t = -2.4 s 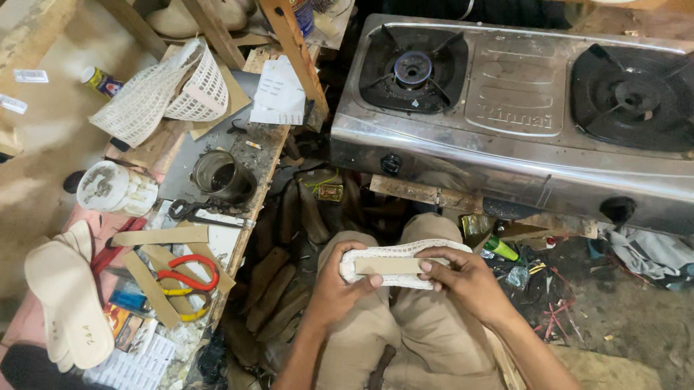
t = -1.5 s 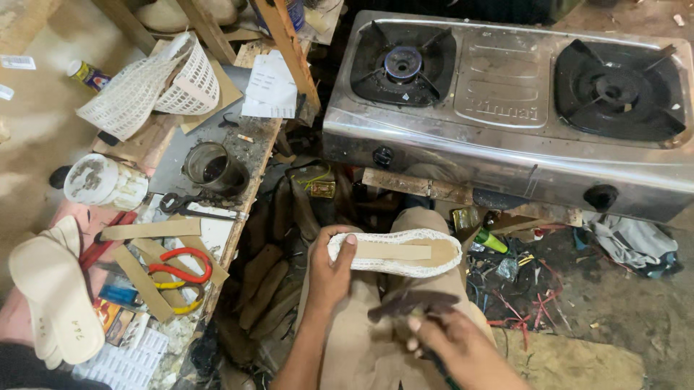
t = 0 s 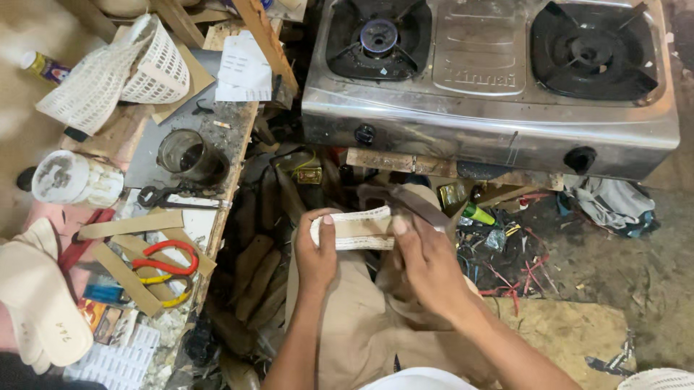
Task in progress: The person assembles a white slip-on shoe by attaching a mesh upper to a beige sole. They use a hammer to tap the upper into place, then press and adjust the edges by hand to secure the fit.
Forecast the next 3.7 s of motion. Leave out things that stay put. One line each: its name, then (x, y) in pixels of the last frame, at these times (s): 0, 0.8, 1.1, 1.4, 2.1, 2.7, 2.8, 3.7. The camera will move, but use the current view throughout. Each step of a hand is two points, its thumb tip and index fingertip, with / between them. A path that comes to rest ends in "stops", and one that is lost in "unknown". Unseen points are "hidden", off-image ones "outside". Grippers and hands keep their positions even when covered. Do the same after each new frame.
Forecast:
white mesh shoe on a last: (360, 230) (375, 230) (368, 234) (361, 215) (327, 271) (336, 290) (339, 280) (296, 301)
dark cobbler's hammer: (414, 210) (441, 240) (416, 247) (340, 360) stops
left hand: (327, 218)/(330, 214) (320, 213)/(319, 206) (312, 212)/(313, 206) (296, 223)/(310, 214) (289, 232)/(350, 217) (271, 232)/(321, 206) (286, 247)/(346, 220) (325, 352)/(315, 303)
right hand: (402, 229)/(399, 244) (443, 254)/(438, 239) (415, 269)/(419, 273) (374, 335)/(382, 283) (372, 335)/(372, 272) (381, 346)/(383, 276) (378, 343)/(382, 273) (371, 200)/(355, 199)

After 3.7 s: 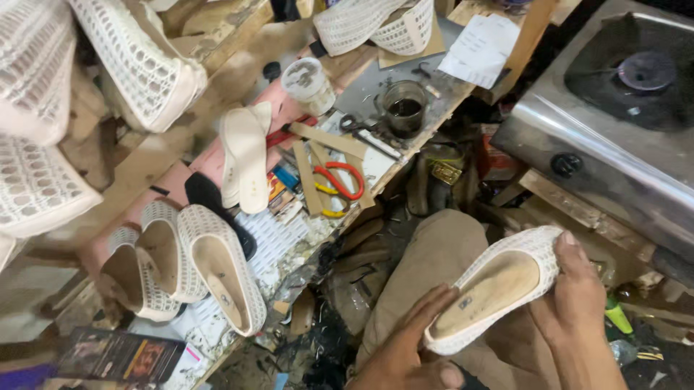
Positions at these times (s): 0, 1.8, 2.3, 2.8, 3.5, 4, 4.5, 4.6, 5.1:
white mesh shoe on a last: (497, 288) hidden (213, 225) stops
beige shoe last with insole: hidden hidden outside (593, 190) (664, 20) outside (565, 193) (541, 207) (529, 268)

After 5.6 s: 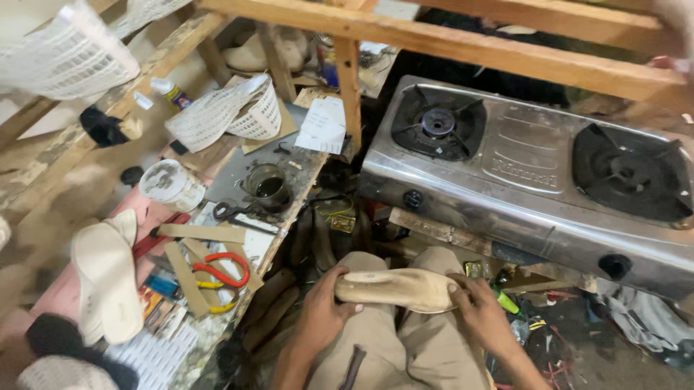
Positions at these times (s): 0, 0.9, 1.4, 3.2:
beige shoe last with insole: (397, 290) (409, 298) (400, 305) (376, 294)
white mesh shoe upper: (208, 117) (208, 117) (217, 107) (192, 112)
left hand: (360, 306)/(347, 267) (202, 254)/(189, 243) (217, 110)/(182, 86) (130, 41)/(105, 23)
right hand: (454, 289)/(453, 277) (465, 281)/(462, 278) (448, 285)/(446, 278) (439, 293)/(440, 279)

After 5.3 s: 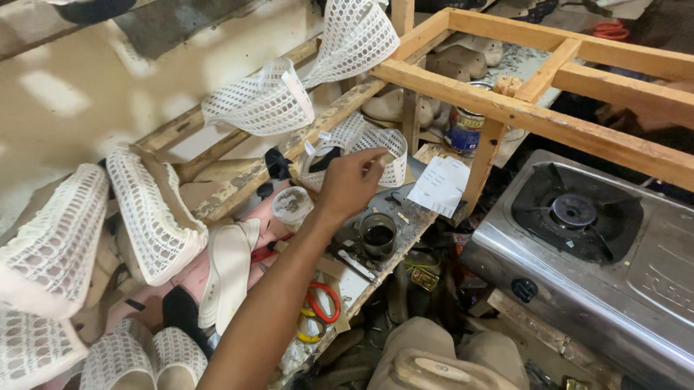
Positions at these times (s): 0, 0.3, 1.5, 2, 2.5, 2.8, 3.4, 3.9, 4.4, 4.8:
white mesh shoe upper: (356, 38) (356, 38) hidden hidden (396, 91) (396, 102) (533, 158) (646, 378) outside outside
white mesh shoe upper: (262, 100) (287, 89) (249, 117) (257, 102) (280, 108) stops
left hand: (388, 157)/(389, 140) (300, 100)/(275, 63) (280, 134)/(225, 92) (283, 128)/(218, 87) (355, 157)/(339, 116) (392, 188)/(368, 156) (375, 99)/(381, 103) (475, 325)/(487, 340) (444, 382)/(450, 336) (405, 374)/(400, 329)

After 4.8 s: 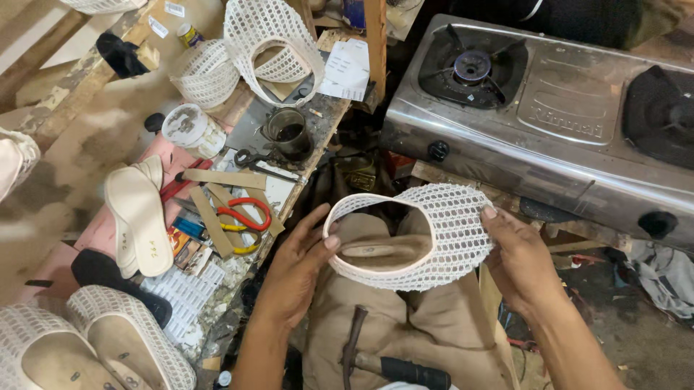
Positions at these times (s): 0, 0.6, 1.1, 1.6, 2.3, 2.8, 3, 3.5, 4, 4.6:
beige shoe last with insole: (390, 251) (390, 251) (397, 257) (404, 259) (417, 261) (413, 271) (411, 262) (350, 249) (310, 258) (281, 264)
white mesh shoe upper: (418, 236) (405, 262) (409, 255) (414, 256) (428, 256) (423, 261) (433, 254) (399, 231) (318, 249) (289, 257)
left hand: (335, 243)/(328, 213) (353, 274)/(334, 246) (359, 265)/(347, 247) (366, 274)/(354, 248) (341, 260)/(347, 258) (336, 264)/(336, 261) (335, 256)/(333, 245) (445, 257)/(394, 218) (298, 237)/(294, 221) (261, 248)/(254, 228)
right hand: (487, 213)/(465, 209) (457, 255)/(448, 251) (471, 253)/(462, 252) (477, 255)/(470, 256) (506, 257)/(491, 253) (500, 261)/(489, 257) (516, 257)/(504, 252) (450, 234)/(471, 194) (312, 168)/(307, 155) (266, 183)/(250, 166)

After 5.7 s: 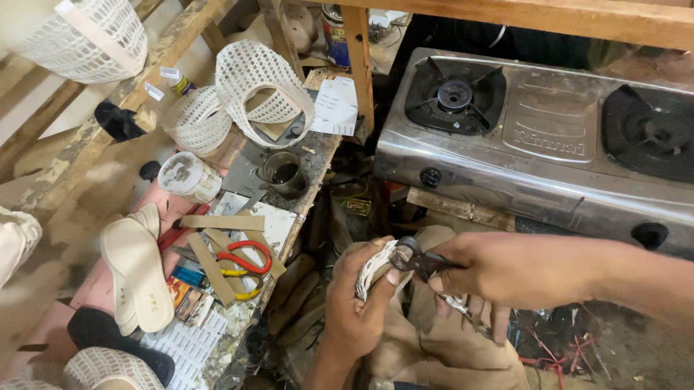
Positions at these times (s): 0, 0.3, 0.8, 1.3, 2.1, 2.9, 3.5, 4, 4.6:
dark cobbler's hammer: (367, 376) (367, 376) (367, 376) (367, 376) (367, 376) (444, 228) (433, 306) (379, 330) outside
beige shoe last with insole: (396, 282) (369, 285) (349, 285) (327, 302) (308, 277) (381, 265) (370, 266) (342, 255) (355, 278)
white mesh shoe upper: (382, 271) (360, 269) (351, 271) (320, 293) (307, 266) (378, 252) (371, 253) (344, 246) (353, 283)
black metal pincers: (421, 260) (384, 261) (359, 265) (366, 201) (249, 229) stops
left hand: (392, 273)/(381, 244) (371, 271)/(361, 244) (337, 250)/(353, 237) (298, 289)/(296, 271) (277, 250)/(278, 234) (367, 233)/(362, 211) (374, 250)/(349, 209) (341, 243)/(309, 205) (318, 259)/(289, 236)
right hand: (423, 283)/(428, 286) (410, 298)/(406, 269) (388, 297)/(379, 262) (361, 224)/(364, 215) (386, 336)/(383, 327) (434, 269)/(435, 272) (398, 290)/(401, 275) (404, 348)/(396, 317) (415, 304)/(403, 281)

